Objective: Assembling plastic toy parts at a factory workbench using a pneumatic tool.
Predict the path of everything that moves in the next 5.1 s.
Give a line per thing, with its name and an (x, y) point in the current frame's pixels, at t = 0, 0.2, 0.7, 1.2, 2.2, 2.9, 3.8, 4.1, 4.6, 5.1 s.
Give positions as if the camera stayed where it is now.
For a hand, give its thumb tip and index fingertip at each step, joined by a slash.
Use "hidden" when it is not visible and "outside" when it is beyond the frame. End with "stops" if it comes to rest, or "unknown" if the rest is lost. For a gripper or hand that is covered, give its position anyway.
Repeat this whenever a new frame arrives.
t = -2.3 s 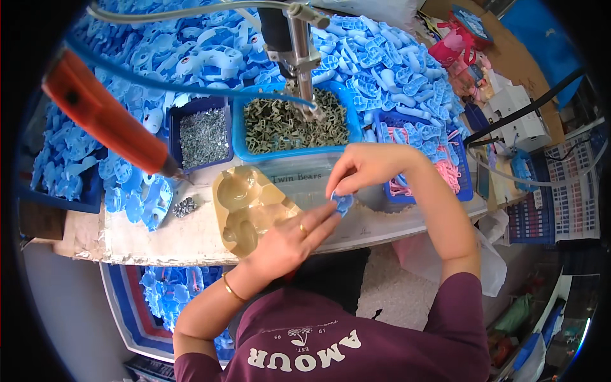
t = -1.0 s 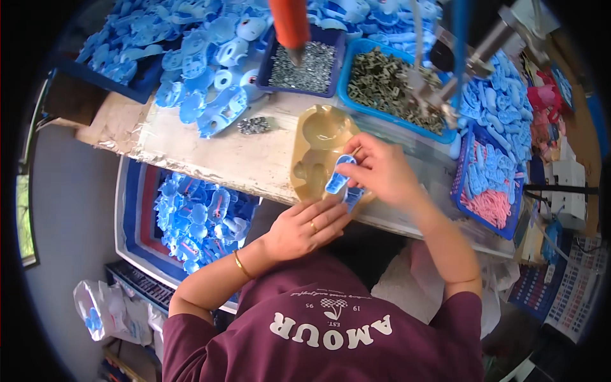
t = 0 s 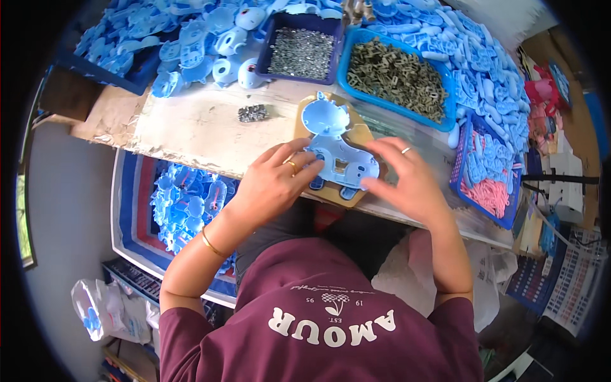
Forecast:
blue animal-shaped toy shell: (334, 151) (336, 149) (343, 147) (344, 148) (334, 136) stops
small olive-green clip: hidden hidden hidden hidden (394, 150) (391, 161) (384, 159) (394, 164) (378, 150) (364, 157)
pink plastic lever: hidden hidden hidden hidden hidden hidden (500, 174) (466, 154) (416, 145) (389, 160)
left hand: (307, 182)/(321, 165) (317, 181)/(329, 158) (344, 178)/(354, 145) (343, 178)/(352, 143) (391, 151)/(389, 142) (390, 156)/(393, 148) (386, 155)/(388, 146) (391, 155)/(391, 152) (373, 141)/(371, 142) (367, 147)/(365, 148)
right hand: (368, 174)/(370, 145) (362, 188)/(369, 149) (367, 181)/(370, 148) (406, 95)/(405, 90) (401, 157)/(396, 147) (479, 187)/(483, 185) (500, 183)/(493, 182) (462, 163)/(452, 161) (393, 157)/(401, 156) (389, 155)/(386, 152)

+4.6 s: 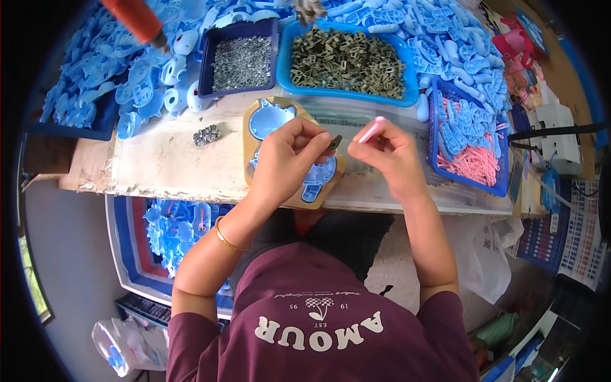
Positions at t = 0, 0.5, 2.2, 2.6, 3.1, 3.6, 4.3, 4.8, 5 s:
orange electric screwdriver: (134, 17) (134, 17) (134, 17) (134, 17) (134, 17) (182, 0) outside (305, 21) (310, 27)
small olive-green clip: (334, 144) (320, 155) (277, 158) (277, 158) (276, 158) (275, 157) (275, 157) hidden hidden
pink plastic lever: (371, 130) (343, 153) (277, 164) (292, 163) (292, 159) (294, 164) stops
left hand: (325, 137)/(325, 137) (319, 144)/(320, 145) (258, 153)/(262, 144) (278, 183)/(278, 163) (277, 182)/(276, 162) (244, 102)/(241, 100) (247, 71)/(243, 69) (292, 141)/(290, 133) (297, 149)/(297, 139)
right hand: (349, 149)/(358, 145) (343, 148)/(342, 145) (290, 164)/(292, 159) (306, 167)/(308, 161) (313, 163)/(318, 159) outside (236, 36)/(244, 8) (239, 71)/(248, 39) (247, 73)/(255, 42)

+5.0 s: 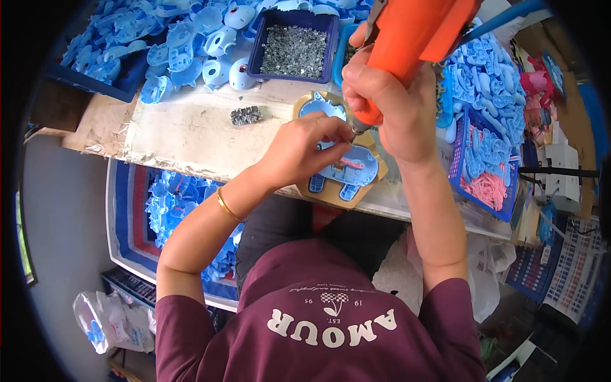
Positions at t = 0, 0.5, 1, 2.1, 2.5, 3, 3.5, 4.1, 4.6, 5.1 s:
orange electric screwdriver: (406, 44) (429, 64) (421, 85) outside stops
black and silver pneumatic tool: hidden hidden hidden (393, 5) (400, 69) (403, 66) (425, 8) stops
blue animal-shaped toy shell: (344, 160) (344, 160) (344, 160) (344, 160) (344, 160) (344, 160) (196, 235) hidden hidden hidden
pink plastic lever: (349, 163) (349, 163) (349, 163) (349, 163) (349, 163) (349, 163) (198, 240) hidden hidden hidden
blue plastic toy leg: hidden hidden hidden hidden hidden hidden hidden (393, 132) (349, 170) (338, 176)
left hand: (344, 148)/(345, 139) (355, 169)/(358, 159) (347, 182)/(354, 160) (329, 185)/(341, 162) (335, 184)/(338, 160) (332, 181)/(336, 164) (175, 261)/(169, 246) (347, 178)/(359, 129) (340, 181)/(351, 164) (330, 189)/(341, 168)
right hand: (351, 67)/(355, 39) (367, 98)/(363, 62) (366, 120)/(371, 97) unknown

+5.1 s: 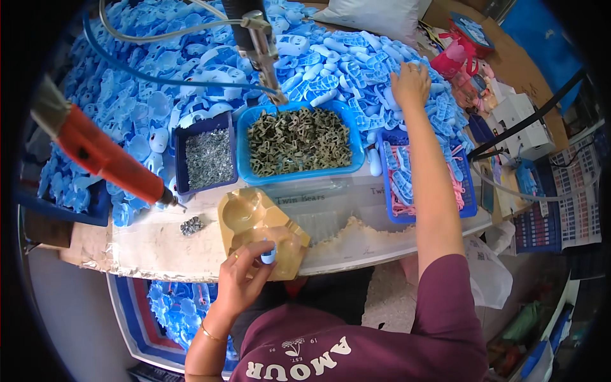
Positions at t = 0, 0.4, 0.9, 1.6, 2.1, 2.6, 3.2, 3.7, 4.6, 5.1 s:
blue plastic toy leg: (268, 255) (290, 253) (285, 263) stops
blue plastic toy leg: hidden (371, 76) (258, 249) (255, 255) (258, 267) stops
blue animal-shaped toy shell: hidden hidden hidden (134, 147) (212, 229) (258, 237) (265, 233) (268, 232) (254, 228) (254, 228)
small olive-green clip: hidden hidden hidden hidden hidden hidden hidden hidden (309, 205) (288, 234)
left hand: (271, 265)/(270, 247) (287, 274)/(293, 257) (265, 280)/(265, 270) (133, 169)/(126, 163) (176, 249)/(200, 234) (258, 260)/(243, 229) (282, 257)/(274, 223) (281, 257)/(274, 226) (299, 228)/(302, 204) (281, 228)/(289, 225)
right hand: (394, 74)/(402, 70) (369, 77)/(370, 65) (261, 242)/(262, 235) (257, 240)/(255, 234) (254, 253)/(238, 226) (301, 253)/(280, 222) (300, 255)/(286, 223) (309, 140)/(302, 132) (305, 216)/(304, 206) (425, 198)/(421, 192)

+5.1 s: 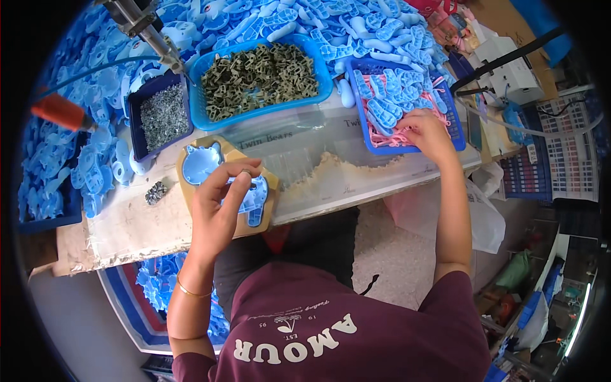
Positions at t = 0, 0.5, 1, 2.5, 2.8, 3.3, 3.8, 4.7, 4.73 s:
orange electric screwdriver: (60, 112) (60, 112) (60, 112) (60, 112) (60, 112) (83, 91) (104, 76) (114, 105) (116, 105)
small olive-green clip: (252, 181) (242, 187) (230, 195) hidden hidden hidden (179, 212) stops
pink plastic lever: hidden (310, 168) (259, 185) hidden (238, 194) (232, 192) (213, 208) stops
left hand: (243, 174)/(252, 171) (242, 173)/(249, 168) (243, 179)/(248, 177) (228, 217)/(222, 199) (228, 219)/(222, 202) (227, 217)/(220, 199) (166, 163)/(164, 160) (182, 131)/(175, 130) (184, 134)/(177, 132)
right hand: (407, 133)/(402, 127) (332, 165)/(321, 152) (270, 190)/(264, 173) (236, 193)/(235, 188) (258, 193)/(258, 188) (251, 187)/(256, 181) (78, 77)/(91, 31) (117, 118)/(120, 100) (119, 119)/(122, 102)

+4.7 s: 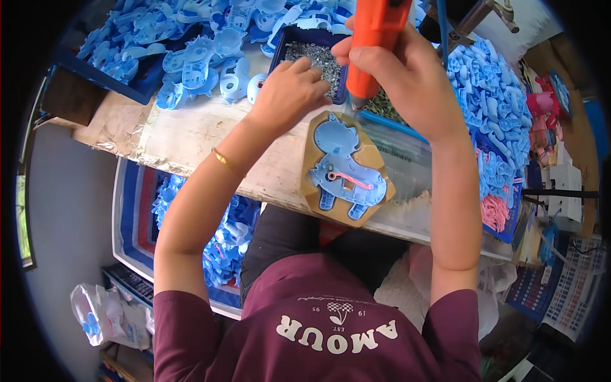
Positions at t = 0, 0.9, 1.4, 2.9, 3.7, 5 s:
orange electric screwdriver: (376, 40) (428, 85) (429, 107) hidden hidden outside
black and silver pneumatic tool: (477, 17) hidden hidden (423, 74) (418, 96) outside
left hand: (326, 98)/(320, 91) (366, 179)/(365, 166) (356, 202)/(360, 183) (333, 199)/(342, 175) (334, 201)/(344, 178) (351, 227)/(376, 200)
right hand: (352, 49)/(349, 35) (374, 115)/(371, 86) (381, 142)/(381, 120) outside (443, 3)/outside (416, 170)/(411, 141)

